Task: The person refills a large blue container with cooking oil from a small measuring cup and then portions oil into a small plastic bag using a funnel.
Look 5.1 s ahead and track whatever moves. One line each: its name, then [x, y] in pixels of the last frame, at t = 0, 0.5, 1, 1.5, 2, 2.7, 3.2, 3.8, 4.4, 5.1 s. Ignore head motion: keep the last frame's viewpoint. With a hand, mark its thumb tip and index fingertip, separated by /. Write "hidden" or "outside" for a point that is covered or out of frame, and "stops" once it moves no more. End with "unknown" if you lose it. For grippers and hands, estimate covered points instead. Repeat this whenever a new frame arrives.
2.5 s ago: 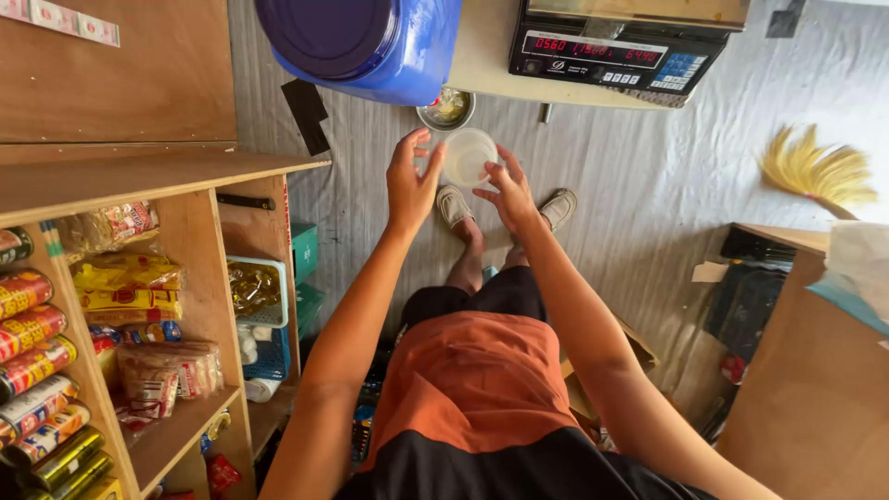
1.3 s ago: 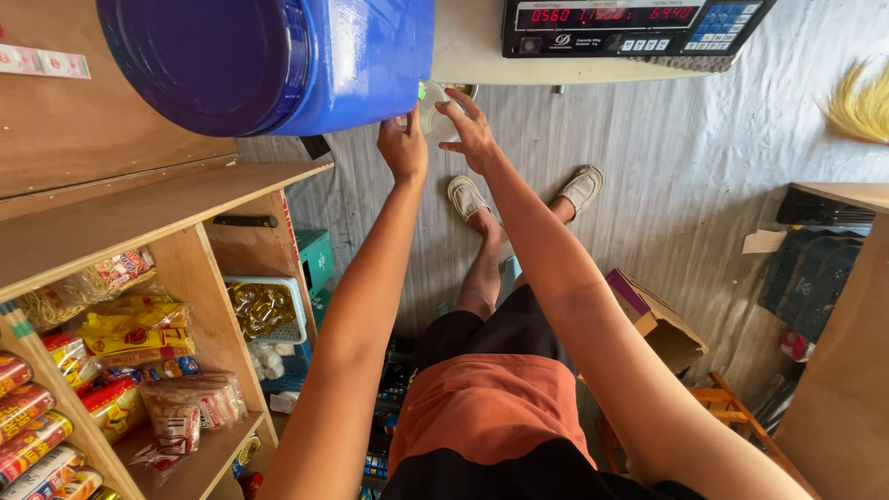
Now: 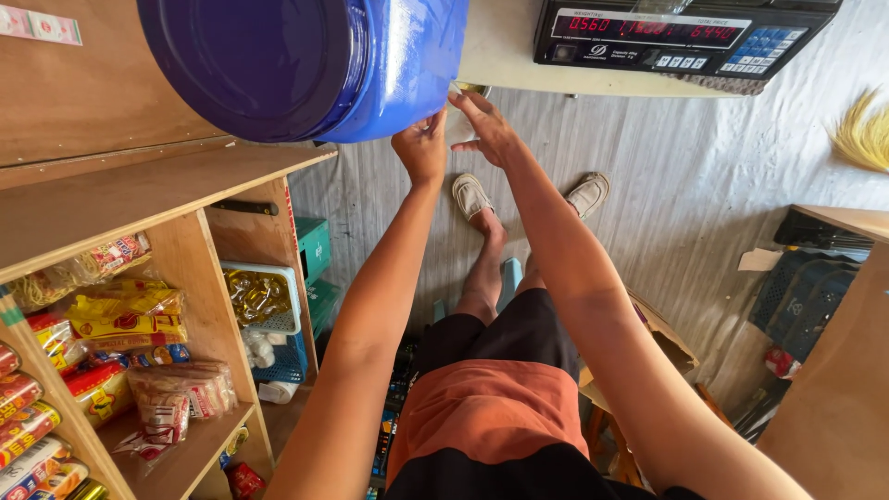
left hand: [442, 102]/[436, 104] [435, 99]/[436, 111] [435, 93]/[434, 105] [428, 85]/[423, 87] [421, 86]/[420, 90] [425, 83]/[423, 81] [435, 93]/[418, 90] [427, 114]/[432, 131] [436, 118]/[436, 136] [421, 91]/[424, 86]
right hand: [453, 93]/[454, 93] [451, 93]/[456, 89] [455, 92]/[458, 83] [461, 86]/[464, 84] [467, 82]/[470, 78] [465, 80]/[470, 78] [468, 81]/[471, 78] [465, 123]/[485, 101] [464, 133]/[470, 116] [453, 133]/[473, 115]

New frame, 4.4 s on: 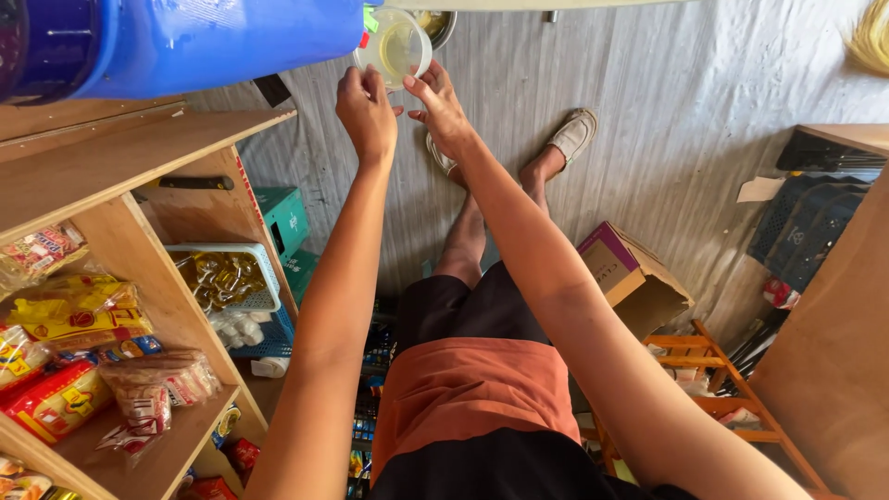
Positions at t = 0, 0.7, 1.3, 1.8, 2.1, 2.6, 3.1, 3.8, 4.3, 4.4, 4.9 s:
left hand: [374, 65]/[379, 87] [347, 36]/[354, 29] stops

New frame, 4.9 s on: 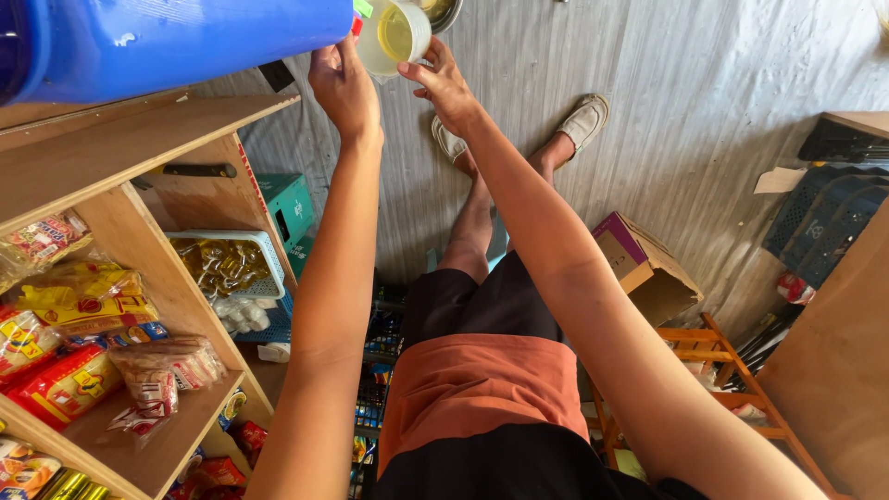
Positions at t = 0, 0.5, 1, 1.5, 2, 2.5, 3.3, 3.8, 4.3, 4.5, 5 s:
left hand: [339, 27]/[347, 16] [336, 27]/[346, 14] [339, 25]/[352, 20] [336, 27]/[348, 19] [338, 28]/[345, 19] [338, 26]/[354, 23] [341, 24]/[357, 23] [339, 25]/[360, 27] stops

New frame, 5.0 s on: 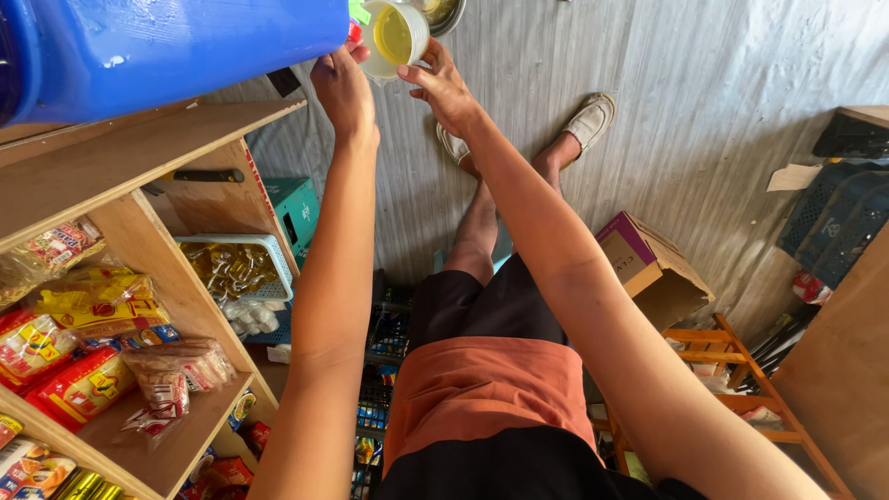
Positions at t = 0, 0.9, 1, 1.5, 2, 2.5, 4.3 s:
clear plastic measuring cup: [392, 37] [392, 38] [393, 38] [394, 37] [395, 42] [401, 46] outside
left hand: [330, 31]/[355, 34] [328, 35]/[359, 39] [327, 32]/[358, 39] [335, 31]/[358, 38] [342, 32]/[357, 40] [356, 35]/[356, 36] unknown
right hand: [400, 71]/[420, 36] [402, 70]/[420, 37] [402, 71]/[421, 37] [407, 68]/[418, 35] [416, 68]/[424, 38] [419, 71]/[428, 39] [331, 265]/[288, 188]

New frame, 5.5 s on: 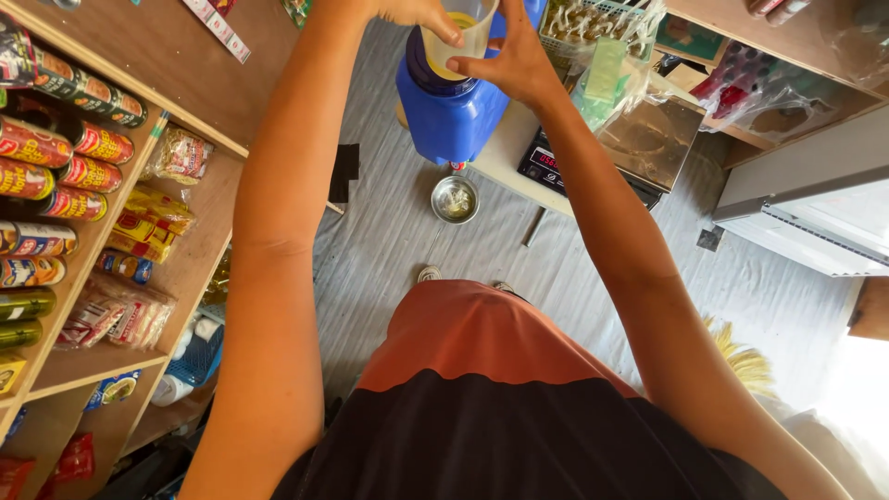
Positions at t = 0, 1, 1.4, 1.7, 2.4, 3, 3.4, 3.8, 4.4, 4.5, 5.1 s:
clear plastic measuring cup: [457, 36] [478, 14] [479, 16] [485, 20] [515, 21] [522, 32] [524, 32] [526, 32] [529, 32] stops
dark blue round screw lid: [432, 72] [432, 72] [432, 72] [432, 72] [450, 72] [457, 61] stops
left hand: [462, 42]/[448, 16] [475, 43]/outside [479, 48]/outside [471, 65]/outside [428, 110]/[479, 44] [466, 109]/[468, 12] [457, 115]/[479, 17] [447, 115]/[490, 29] [462, 110]/[472, 17] [473, 107]/[464, 13] [464, 112]/[487, 22]
right hand: [453, 64]/outside [465, 58]/outside [470, 61]/outside [474, 67]/outside [499, 69]/outside [500, 74]/outside [502, 75]/outside [502, 73]/outside [507, 72]/outside stops

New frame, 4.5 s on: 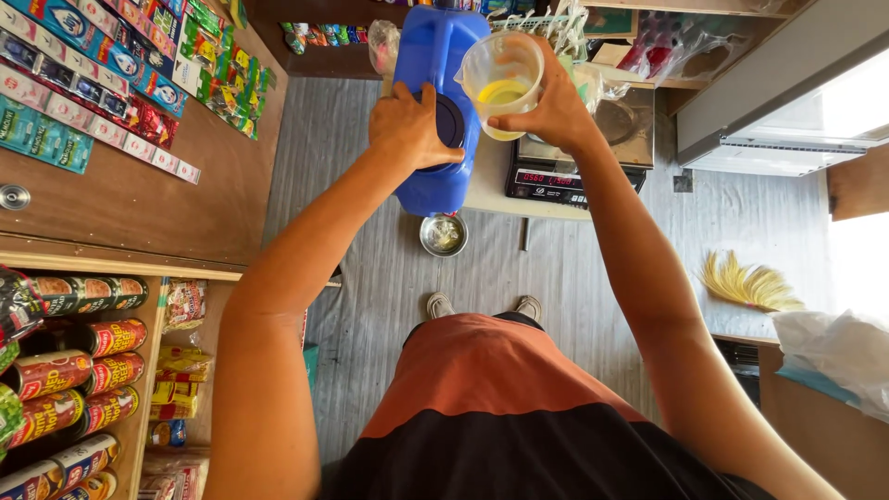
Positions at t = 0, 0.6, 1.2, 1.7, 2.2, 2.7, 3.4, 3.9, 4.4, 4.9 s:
clear plastic measuring cup: [501, 83] [504, 87] [503, 85] [493, 83] [469, 90] [465, 92] [460, 90] [460, 91] [472, 71] [473, 36]
dark blue round screw lid: [435, 129] [433, 130] [430, 129] [407, 103] [390, 103] [396, 105] [397, 105] [396, 106] [385, 95] [387, 98]
left hand: [461, 163]/[421, 83] [456, 171]/[446, 83] [434, 176]/[444, 91] [424, 140]/[395, 50] [408, 141]/[378, 46] [415, 143]/[383, 50] [414, 143]/[383, 50] [413, 144]/[384, 50] [402, 136]/[369, 35] [403, 140]/[373, 38]
right hand: [493, 125]/[509, 44] [496, 129]/[513, 46] [494, 127]/[512, 46] [490, 127]/[498, 44] [490, 131]/[467, 51] [489, 132]/[458, 54] [485, 130]/[451, 49] [485, 130]/[451, 52] [476, 114]/[469, 28] [472, 65]/[475, 4]

